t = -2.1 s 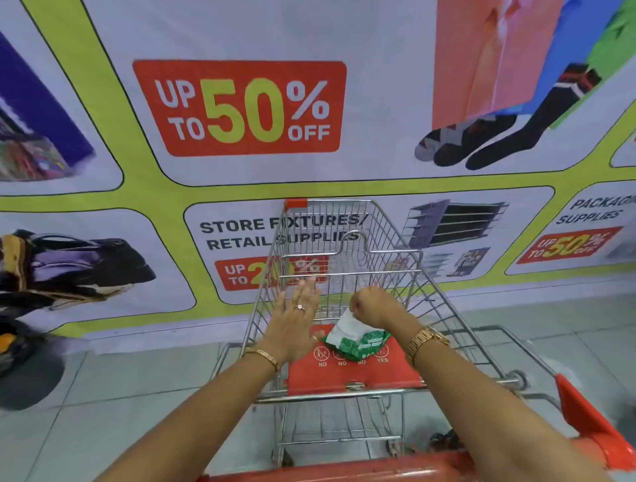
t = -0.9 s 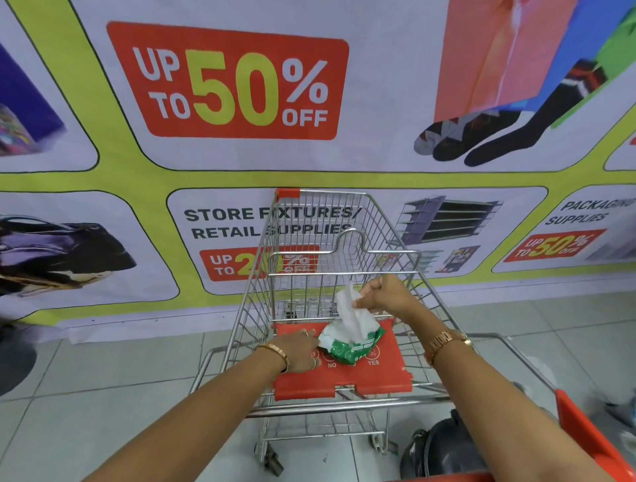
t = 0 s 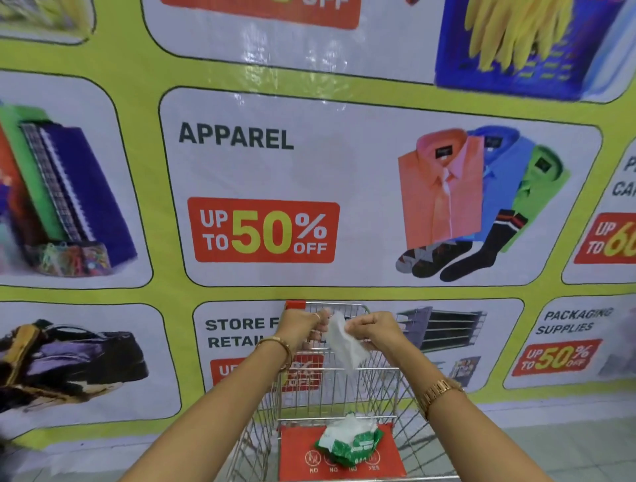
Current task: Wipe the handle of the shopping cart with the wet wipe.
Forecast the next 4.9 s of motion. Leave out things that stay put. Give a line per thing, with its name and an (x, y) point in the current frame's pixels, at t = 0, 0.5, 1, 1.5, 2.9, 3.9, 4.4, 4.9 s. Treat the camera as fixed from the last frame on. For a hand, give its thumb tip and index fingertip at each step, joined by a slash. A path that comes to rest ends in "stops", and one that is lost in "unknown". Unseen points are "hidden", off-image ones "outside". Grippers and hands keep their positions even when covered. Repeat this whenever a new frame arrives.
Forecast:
white wet wipe: (344, 343) (339, 341) (339, 347) (351, 392) outside outside outside outside
left hand: (330, 310)/(329, 325) (323, 326)/(326, 331) (306, 329)/(305, 334) (294, 393)/(285, 410) outside/(268, 458) outside/(258, 442) outside/(255, 444) outside/(258, 447)
right hand: (345, 332)/(345, 332) (340, 333)/(338, 333) (371, 328)/(352, 324) (400, 368)/(389, 366) outside outside outside outside

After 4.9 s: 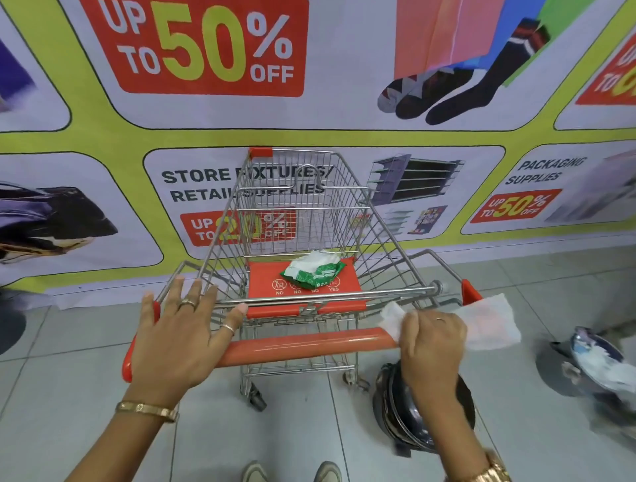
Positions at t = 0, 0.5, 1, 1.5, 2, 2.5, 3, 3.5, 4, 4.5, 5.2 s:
white wet wipe: (457, 324) (456, 326) (454, 324) (444, 326) (409, 335) (391, 334) (414, 339) (455, 334) (469, 324) (447, 337) (440, 333)
left hand: (241, 313)/(214, 276) (238, 309)/(208, 269) (277, 297)/(244, 263) (272, 298)/(247, 264) (272, 299)/(246, 266) (274, 303)/(250, 268) (279, 304)/(254, 268) (281, 303)/(254, 267) (273, 300)/(246, 265) (275, 302)/(247, 266) (278, 301)/(251, 266)
right hand: (416, 308)/(406, 319) (415, 316)/(410, 335) (414, 313)/(410, 330) (413, 312)/(408, 325) (366, 314)/(369, 332) (359, 319)/(354, 332) (374, 322)/(365, 326) (407, 317)/(396, 326) (455, 315)/(447, 326) (404, 321)/(399, 330) (399, 319)/(392, 327)

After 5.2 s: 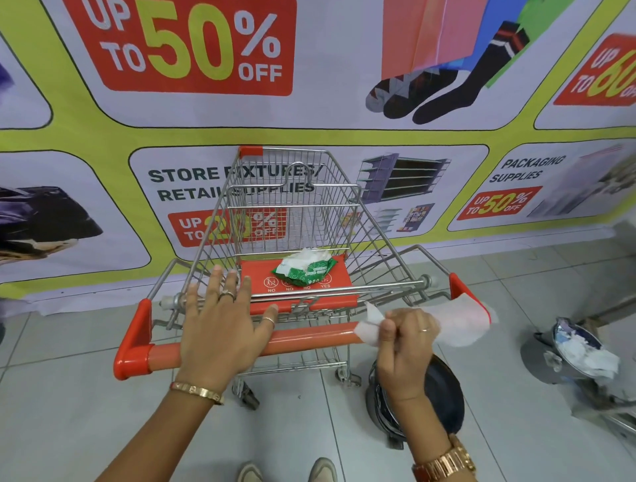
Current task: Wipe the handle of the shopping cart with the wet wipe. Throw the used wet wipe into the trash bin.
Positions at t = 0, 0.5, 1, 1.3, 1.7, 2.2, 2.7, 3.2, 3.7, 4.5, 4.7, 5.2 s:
white wet wipe: (432, 323) (447, 321) (430, 321) (446, 319) (432, 323) (377, 333) (462, 315) (387, 330) (447, 324) (437, 296) (556, 302) outside
left hand: (273, 298)/(245, 263) (273, 300)/(244, 266) (281, 300)/(251, 265) (278, 301)/(248, 266) (276, 302)/(247, 267) (270, 298)/(245, 267) (273, 296)/(248, 266) (270, 295)/(249, 266) (275, 295)/(253, 264) (333, 270)/(367, 291) (461, 334)/(477, 356) (572, 360)/(597, 382)
right hand: (393, 311)/(386, 320) (415, 308)/(403, 322) (398, 310)/(389, 324) (406, 306)/(401, 323) (399, 309)/(394, 322) (337, 327)/(333, 331) (453, 307)/(447, 307) (343, 317)/(341, 324) (397, 312)/(391, 329) (498, 260)/(471, 252) outside outside

